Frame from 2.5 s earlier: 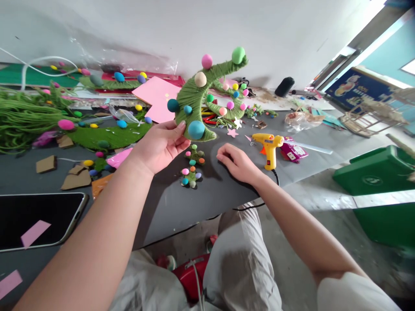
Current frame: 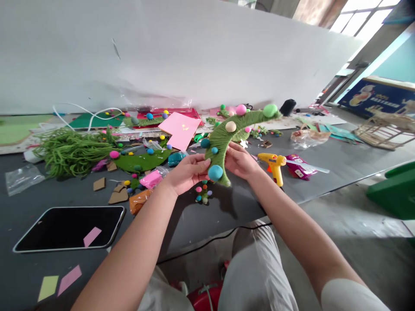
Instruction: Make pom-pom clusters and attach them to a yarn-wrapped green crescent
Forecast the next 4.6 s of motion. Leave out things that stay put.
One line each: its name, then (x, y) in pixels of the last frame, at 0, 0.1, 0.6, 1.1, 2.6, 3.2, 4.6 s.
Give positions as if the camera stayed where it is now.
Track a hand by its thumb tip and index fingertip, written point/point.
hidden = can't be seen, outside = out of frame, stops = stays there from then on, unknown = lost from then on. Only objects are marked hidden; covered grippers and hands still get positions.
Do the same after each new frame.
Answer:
green yarn-wrapped crescent with pom-poms: (222, 138) (222, 136) (233, 133) (249, 173) (239, 169) stops
yellow hot glue gun: (274, 164) (274, 164) (274, 164) (274, 164) (274, 164) (279, 156) (280, 154)
left hand: (214, 163)/(216, 164) (214, 164)/(217, 166) (217, 166)/(221, 170) (188, 147)/(189, 144) (190, 149)/(192, 148) (190, 150)/(191, 148) (204, 161)/(206, 163)
right hand: (224, 147)/(217, 145) (224, 147)/(216, 143) (235, 136)/(236, 141) (247, 162)/(247, 166) (246, 171)/(245, 174) (277, 168)/(280, 172) (243, 138)/(241, 148)

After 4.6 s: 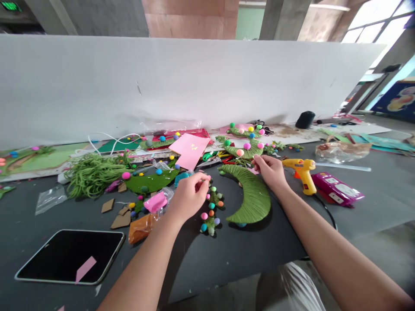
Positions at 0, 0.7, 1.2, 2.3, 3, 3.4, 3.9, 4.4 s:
green yarn strand: hidden hidden hidden (99, 158) (97, 159) (94, 158) (102, 156) (114, 155)
left hand: (210, 182)/(213, 184) (176, 166)/(182, 162) (115, 174)/(113, 176) (104, 167)/(101, 157) (105, 169)/(101, 158) (104, 171)/(102, 159) (102, 174)/(102, 166) (93, 180)/(97, 173)
right hand: (254, 155)/(253, 166) (253, 157)/(253, 167) (254, 155)/(254, 165) (99, 163)/(108, 167) (105, 152)/(102, 155) (95, 159)/(103, 161) (109, 139)/(109, 147) (134, 144)/(136, 147)

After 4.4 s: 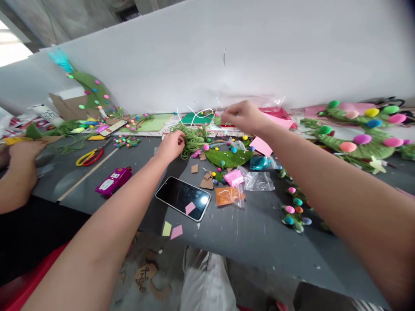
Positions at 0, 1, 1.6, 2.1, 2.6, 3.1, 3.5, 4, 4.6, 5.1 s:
green yarn strand: (202, 126) (221, 126) (330, 132) (305, 157) (338, 156) (340, 160) (316, 140) (329, 159) (332, 146) (327, 161)
left hand: (183, 145)/(186, 140) (192, 132)/(195, 124) (309, 128)/(305, 136) (243, 132)/(236, 145) (341, 173)/(338, 146) (334, 166)/(342, 164) (293, 140)/(292, 136) (338, 174)/(332, 161) (323, 150)/(315, 155) (338, 160)/(319, 159)
right hand: (224, 118)/(226, 121) (250, 128)/(256, 130) (369, 122)/(362, 119) (410, 130)/(382, 136) (380, 149)/(349, 160) (366, 166)/(335, 172) (385, 142)/(346, 160) (351, 158)/(333, 151) (360, 157)/(350, 147) (330, 169)/(323, 161)

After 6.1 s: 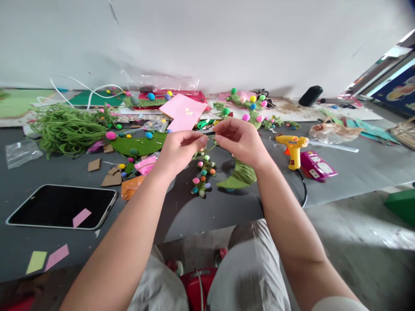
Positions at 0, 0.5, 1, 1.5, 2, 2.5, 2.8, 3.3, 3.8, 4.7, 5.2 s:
green yarn strand: (211, 143) (208, 137) (212, 139) (214, 143) (214, 143) (218, 146) (219, 147) (218, 145) (210, 139) (170, 143) (167, 145)
left hand: (214, 139)/(208, 141) (205, 134)/(203, 136) (216, 139)/(213, 142) (220, 149)/(215, 146) (220, 149)/(214, 151) (223, 153)/(220, 159) (226, 156)/(217, 157) (225, 151)/(222, 149) (213, 134)/(212, 135) (167, 105)/(168, 108) (174, 112)/(177, 115)
right hand: (214, 138)/(214, 133) (216, 139)/(218, 144) (214, 132)/(218, 135) (210, 134)/(213, 136) (212, 133)/(216, 136) (221, 134)/(225, 137) (219, 136)/(228, 131) (214, 138)/(223, 135) (215, 136)/(208, 116) (212, 148)/(202, 143) (227, 129)/(219, 125)

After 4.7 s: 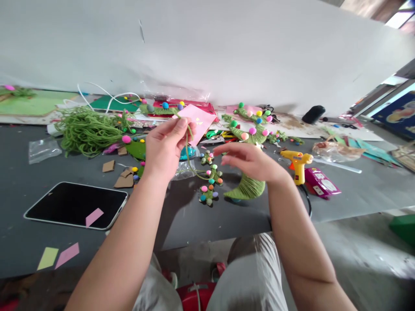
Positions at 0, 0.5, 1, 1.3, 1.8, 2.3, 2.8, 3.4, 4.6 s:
green yarn strand: (188, 151) (185, 153) (184, 159) (185, 157) (182, 149) (182, 148) (184, 147) (176, 142) (181, 145)
scissors with red and yellow handles: (228, 136) (228, 136) (228, 136) (228, 136) (228, 136) (228, 102) (256, 88) (232, 140) (220, 157)
left hand: (191, 119)/(190, 120) (195, 124)/(197, 126) (198, 126)/(199, 128) (199, 127)/(199, 130) (183, 117)/(184, 120) (181, 117)/(181, 120) (184, 119)/(185, 121) (172, 114)/(169, 115) (185, 123)/(182, 119)
right hand: (224, 158)/(214, 153) (234, 140)/(227, 135) (234, 140)/(225, 133) (235, 140)/(224, 134) (233, 141)/(226, 133) (226, 114)/(235, 103) (253, 89)/(246, 100) (229, 155)/(238, 143) (224, 165)/(228, 155)

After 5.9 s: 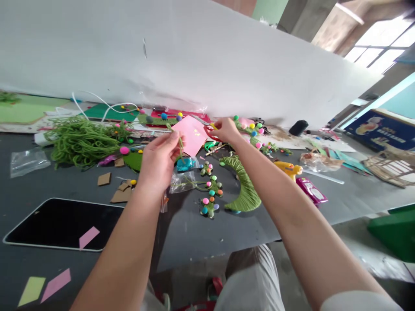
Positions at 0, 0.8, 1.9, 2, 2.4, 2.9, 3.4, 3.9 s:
green yarn strand: (180, 145) (232, 176) (251, 203) (251, 205) (251, 203) (249, 199) (248, 202) (244, 199)
left hand: (183, 132)/(182, 135) (242, 173)/(236, 177) (265, 195)/(257, 202) (264, 196)/(257, 204) (266, 196)/(258, 203) (264, 196)/(255, 202) (263, 196)/(254, 203) (260, 194)/(251, 200)

